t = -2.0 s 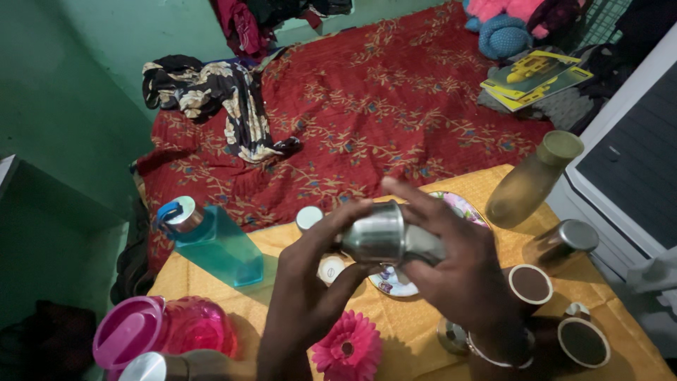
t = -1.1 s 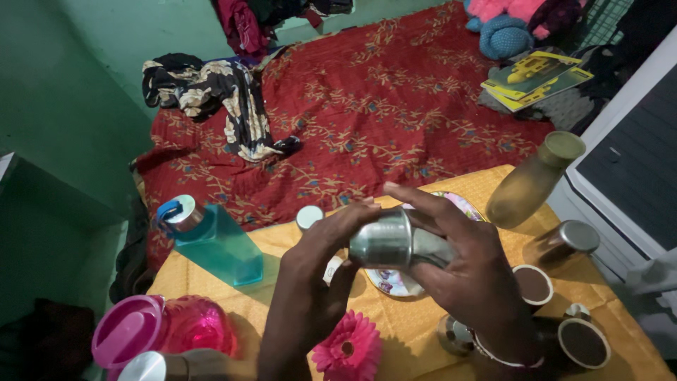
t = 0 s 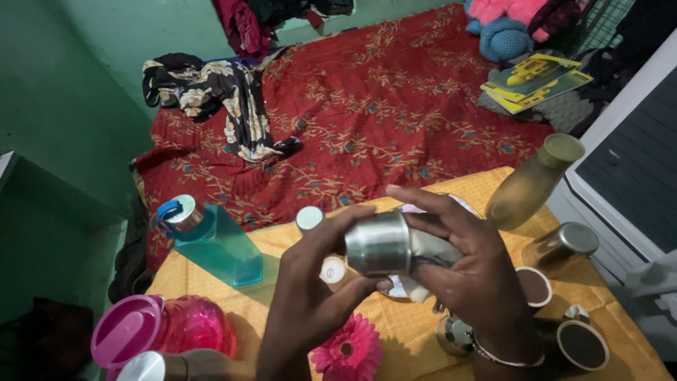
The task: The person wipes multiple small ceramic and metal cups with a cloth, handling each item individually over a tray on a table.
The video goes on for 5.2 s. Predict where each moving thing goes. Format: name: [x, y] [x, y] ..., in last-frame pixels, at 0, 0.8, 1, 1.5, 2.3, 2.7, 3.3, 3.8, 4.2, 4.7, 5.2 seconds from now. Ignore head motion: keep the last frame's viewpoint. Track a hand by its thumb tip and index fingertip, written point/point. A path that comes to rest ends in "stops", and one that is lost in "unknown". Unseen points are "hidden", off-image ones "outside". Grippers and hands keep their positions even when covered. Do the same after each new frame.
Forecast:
small steel cup with handle: [379, 243] [330, 225] [317, 219] [353, 213] [355, 233] [352, 223] [366, 238] [373, 236] [356, 224] [338, 216] [343, 218]
off-white wiping cloth: [432, 254] [398, 224] [411, 201] [405, 213] [403, 217] [401, 215] [408, 205] [405, 202] [398, 206] [382, 214] [386, 216]
left hand: [379, 275]/[365, 217] [354, 245]/[310, 202] [329, 231]/[303, 179] [352, 241]/[358, 232] [361, 251]/[342, 259] [365, 252]/[349, 249] [370, 271]/[350, 267] [380, 269]/[363, 261] [373, 254]/[353, 249] [363, 246]/[340, 248] [364, 250]/[345, 246]
right hand: [405, 264]/[400, 192] [417, 237]/[401, 192] [430, 216]/[422, 171] [414, 237]/[416, 192] [415, 234]/[404, 188] [413, 230]/[405, 189] [423, 230]/[411, 185] [415, 225]/[402, 180] [419, 225]/[403, 188] [406, 242]/[390, 209] [410, 238]/[397, 207]

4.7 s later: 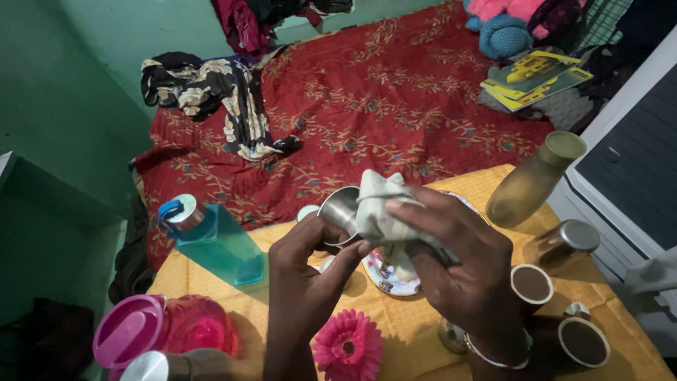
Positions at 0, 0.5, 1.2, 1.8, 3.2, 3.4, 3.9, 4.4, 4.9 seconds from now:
small steel cup with handle: [343, 216] [348, 217] [361, 223] [342, 204] [303, 282] [307, 287] [305, 287] [301, 287] [295, 287]
white ceramic cup with blue rim and orange band: [331, 268] [331, 268] [331, 268] [331, 268] [331, 268] [331, 268] [357, 266] [386, 247] [370, 207]
off-white wiping cloth: [388, 214] [392, 216] [407, 209] [388, 217] [441, 202] [441, 201] [453, 192] [425, 207] [404, 205]
left hand: [368, 246]/[345, 247] [369, 250]/[350, 245] [377, 255]/[356, 251] [340, 218]/[345, 207] [297, 284]/[292, 269] [305, 289]/[294, 278] [328, 305]/[313, 265] [352, 272]/[337, 242] [360, 225]/[354, 193]
right hand: [411, 243]/[396, 209] [415, 238]/[404, 207] [421, 228]/[418, 193] [411, 241]/[394, 203] [442, 207]/[444, 170] [442, 207]/[444, 168] [451, 202]/[457, 165] [427, 222]/[422, 183] [428, 228]/[411, 193]

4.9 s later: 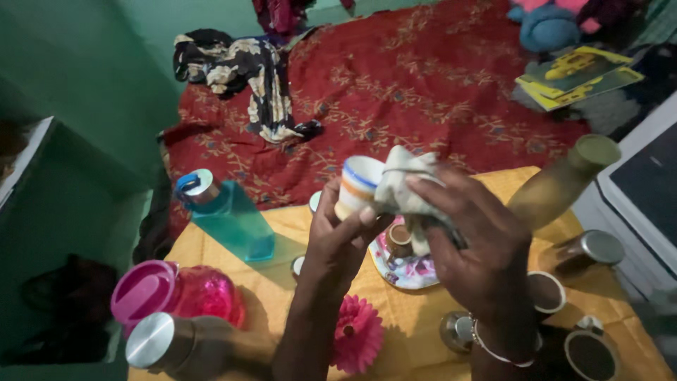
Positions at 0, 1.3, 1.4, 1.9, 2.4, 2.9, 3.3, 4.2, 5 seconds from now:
white ceramic cup with blue rim and orange band: [360, 187] [334, 191] [345, 198] [331, 196] [331, 196] [369, 194] [374, 195] [334, 183] [358, 199]
off-white wiping cloth: [409, 190] [387, 199] [399, 195] [389, 199] [391, 204] [421, 189] [428, 194] [389, 194] [425, 179]
left hand: [365, 208]/[362, 175] [356, 207]/[362, 185] [368, 217]/[367, 190] [362, 216]/[354, 188] [364, 214]/[342, 180] [354, 208]/[375, 174] [376, 218]/[385, 185] [347, 208]/[352, 162] [334, 204]/[366, 164]
right hand: [433, 215]/[418, 179] [415, 237]/[386, 202] [424, 220]/[400, 186] [417, 232]/[388, 198] [415, 234]/[390, 198] [440, 217]/[432, 174] [438, 219]/[440, 181] [414, 218]/[392, 185] [444, 204]/[424, 163]

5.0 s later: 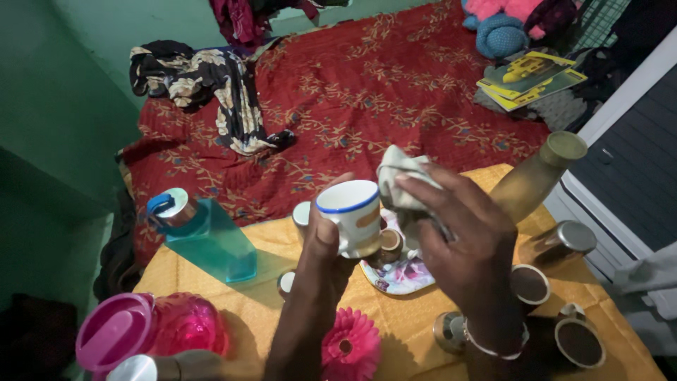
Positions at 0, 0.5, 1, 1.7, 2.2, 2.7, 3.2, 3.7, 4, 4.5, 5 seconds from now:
white ceramic cup with blue rim and orange band: [351, 217] [348, 218] [345, 216] [336, 205] [335, 207] [342, 208] [342, 208] [332, 208] [354, 216] [337, 205] [330, 202]
off-white wiping cloth: [407, 188] [404, 188] [399, 192] [384, 208] [376, 212] [392, 198] [387, 205] [376, 213] [397, 193] [387, 205] [368, 239]
left hand: [320, 222]/[346, 177] [320, 230]/[339, 175] [328, 228]/[338, 179] [332, 225]/[334, 176] [336, 223]/[332, 176] [356, 227]/[340, 176] [359, 226]/[339, 177] [343, 225]/[330, 177] [358, 237]/[344, 180] [347, 225]/[332, 174] [325, 223]/[322, 171]
right hand: [427, 212]/[406, 173] [430, 210]/[408, 173] [424, 215]/[403, 179] [410, 243]/[393, 207] [408, 247]/[381, 213] [413, 221]/[397, 186] [402, 229]/[392, 191] [398, 248]/[379, 210] [412, 218]/[399, 173] [402, 230]/[394, 193] [385, 272]/[365, 234]

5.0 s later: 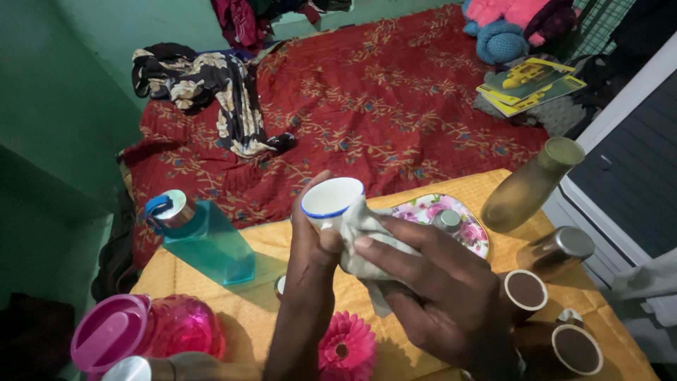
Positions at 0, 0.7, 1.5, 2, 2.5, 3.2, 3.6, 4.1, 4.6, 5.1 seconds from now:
white ceramic cup with blue rim and orange band: [333, 208] [353, 219] [361, 229] [338, 215] [330, 208] [336, 210] [341, 213] [339, 209] [339, 213] [317, 208]
off-white wiping cloth: [370, 247] [402, 217] [415, 206] [387, 229] [366, 249] [382, 223] [384, 227] [387, 215] [390, 238] [367, 259]
left hand: [328, 229]/[326, 177] [361, 235]/[352, 189] [345, 246]/[356, 191] [327, 232]/[331, 181] [326, 222]/[320, 175] [346, 227]/[327, 177] [351, 228]/[334, 178] [319, 234]/[325, 194] [335, 222]/[340, 190] [321, 216]/[319, 199]
right hand: [386, 280]/[367, 242] [413, 245]/[410, 208] [420, 225]/[419, 190] [405, 253]/[393, 219] [385, 280]/[363, 249] [401, 253]/[381, 218] [402, 260]/[379, 227] [405, 244]/[385, 207] [400, 270]/[397, 240] [382, 291]/[360, 268]

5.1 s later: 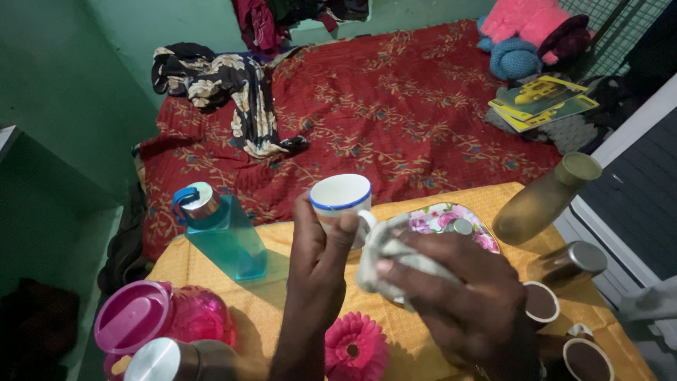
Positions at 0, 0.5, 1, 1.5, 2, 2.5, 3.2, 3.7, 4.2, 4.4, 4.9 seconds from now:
white ceramic cup with blue rim and orange band: [342, 206] [335, 212] [364, 216] [348, 208] [358, 210] [373, 217] [348, 208] [362, 206] [396, 237] [385, 235] [369, 266]
off-white wiping cloth: [391, 257] [401, 251] [431, 209] [403, 234] [408, 229] [423, 221] [396, 233] [402, 225] [435, 202] [432, 246] [416, 287]
left hand: [346, 213]/[343, 198] [356, 219]/[322, 187] [378, 226]/[353, 183] [362, 214]/[338, 181] [378, 219]/[348, 184] [391, 231]/[363, 197] [362, 218]/[341, 179] [373, 214]/[343, 172] [412, 256]/[391, 190] [396, 245]/[372, 212] [341, 220]/[370, 241]
right hand: [403, 290]/[386, 265] [413, 277]/[390, 249] [439, 232]/[440, 231] [411, 272]/[388, 236] [418, 260]/[401, 225] [421, 243]/[417, 212] [406, 267]/[388, 235] [413, 259]/[409, 246] [443, 225]/[441, 192] [434, 259]/[427, 224] [411, 307]/[435, 272]

